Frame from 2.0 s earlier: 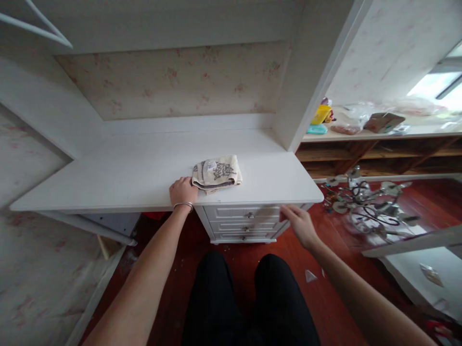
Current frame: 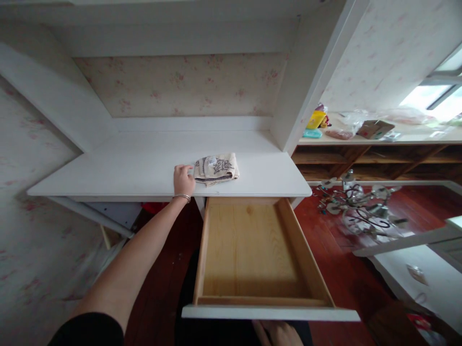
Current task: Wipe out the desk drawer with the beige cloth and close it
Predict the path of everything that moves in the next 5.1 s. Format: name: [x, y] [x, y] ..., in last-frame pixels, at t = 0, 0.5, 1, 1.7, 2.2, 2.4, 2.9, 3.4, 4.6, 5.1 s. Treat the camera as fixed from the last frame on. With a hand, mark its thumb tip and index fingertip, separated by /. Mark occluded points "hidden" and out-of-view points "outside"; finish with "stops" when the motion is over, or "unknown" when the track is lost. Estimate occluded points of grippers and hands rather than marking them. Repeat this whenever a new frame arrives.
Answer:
beige printed cloth: [217, 168] [218, 168] [218, 186] [230, 219] [255, 220] [266, 222] [278, 264] [251, 261] [253, 221] [268, 228]
left hand: [190, 175]/[195, 168] [235, 183]/[227, 166] [223, 199]/[231, 189] [237, 239]/[241, 221] [275, 242]/[270, 222] [287, 242]/[284, 229] [286, 289]/[294, 277] [253, 291]/[264, 265] [254, 238]/[265, 225] [272, 248]/[279, 233]

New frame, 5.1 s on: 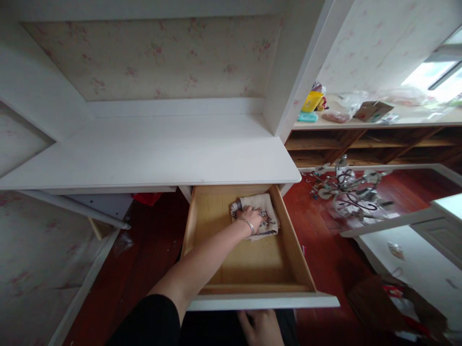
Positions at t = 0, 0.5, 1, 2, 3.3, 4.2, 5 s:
beige printed cloth: [256, 215] [259, 252] [239, 243] [238, 210] [235, 250] [226, 209] [261, 234]
left hand: [258, 235]/[266, 220] [259, 273]/[272, 262] [233, 268]/[249, 249] [231, 227]/[247, 213] [230, 276]/[246, 253] [221, 226]/[235, 210] [258, 258]/[272, 241]
right hand: [236, 306]/[238, 324] [239, 306]/[239, 325] [240, 308]/[239, 326] [236, 308]/[232, 315] [235, 305]/[230, 315] [237, 308]/[234, 314] [238, 308]/[234, 304]

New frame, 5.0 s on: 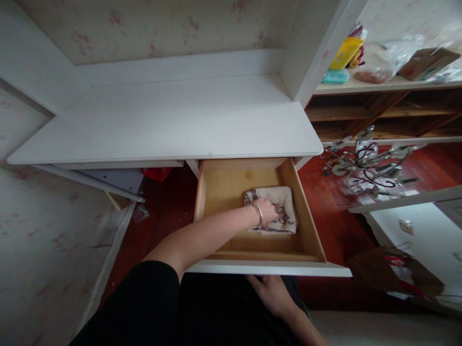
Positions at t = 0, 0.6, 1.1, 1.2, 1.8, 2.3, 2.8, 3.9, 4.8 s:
beige printed cloth: [271, 209] [261, 225] [229, 219] [227, 208] [255, 185] [268, 199] [251, 224] [264, 187] [235, 223]
left hand: [268, 230]/[283, 216] [256, 246]/[272, 231] [220, 236]/[237, 222] [218, 224]/[236, 211] [250, 198]/[265, 190] [265, 216]/[279, 207] [249, 237]/[261, 230] [259, 195]/[273, 192] [229, 236]/[242, 233]
right hand: [248, 272]/[244, 267] [245, 271]/[242, 277] [245, 271]/[242, 277] [245, 271]/[243, 280] [247, 271]/[244, 279] [247, 270]/[243, 274] [247, 270]/[242, 270] [246, 270]/[243, 279] [246, 269]/[246, 284]

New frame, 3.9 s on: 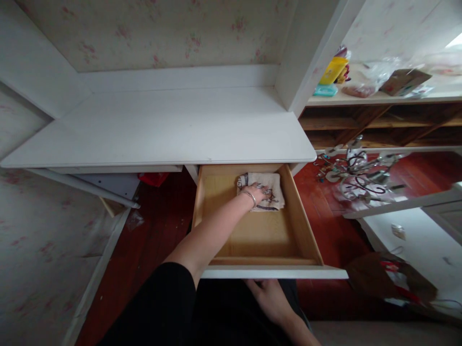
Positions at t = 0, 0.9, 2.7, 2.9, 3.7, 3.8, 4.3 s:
beige printed cloth: [261, 191] [234, 228] hidden [232, 182] [289, 204] [293, 227] [239, 246]
left hand: [257, 200]/[270, 197] [227, 241]/[241, 238] unknown
right hand: [245, 275]/[242, 286] [246, 274]/[245, 291] [245, 274]/[247, 295] [246, 274]/[247, 294] [246, 275]/[242, 286] [247, 274]/[242, 286] [245, 274]/[248, 294]

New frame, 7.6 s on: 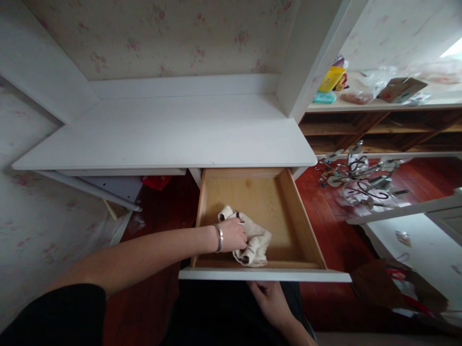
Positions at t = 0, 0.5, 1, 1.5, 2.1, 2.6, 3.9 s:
beige printed cloth: [248, 237] [216, 211] [234, 194] [238, 199] [242, 199] [239, 193] [230, 189]
left hand: [241, 243]/[238, 247] [210, 213]/[209, 216] [221, 191]/[228, 183] [239, 198]/[247, 191] [245, 206]/[250, 204] [245, 200]/[251, 197] [222, 197]/[224, 188]

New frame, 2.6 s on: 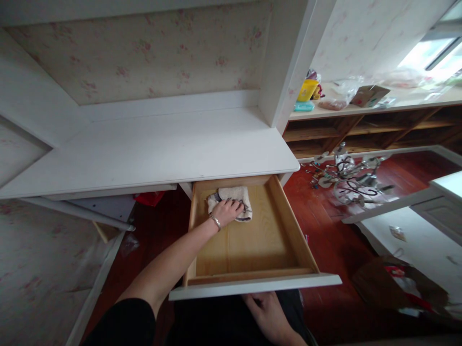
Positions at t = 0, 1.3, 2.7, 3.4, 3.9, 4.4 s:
beige printed cloth: [231, 204] [221, 200] [280, 241] [213, 257] [208, 200] [195, 200]
left hand: [237, 210]/[243, 207] [213, 209]/[215, 200] [269, 250]/[281, 247] [206, 256]/[208, 260] [213, 200]/[213, 207] [196, 204]/[204, 203]

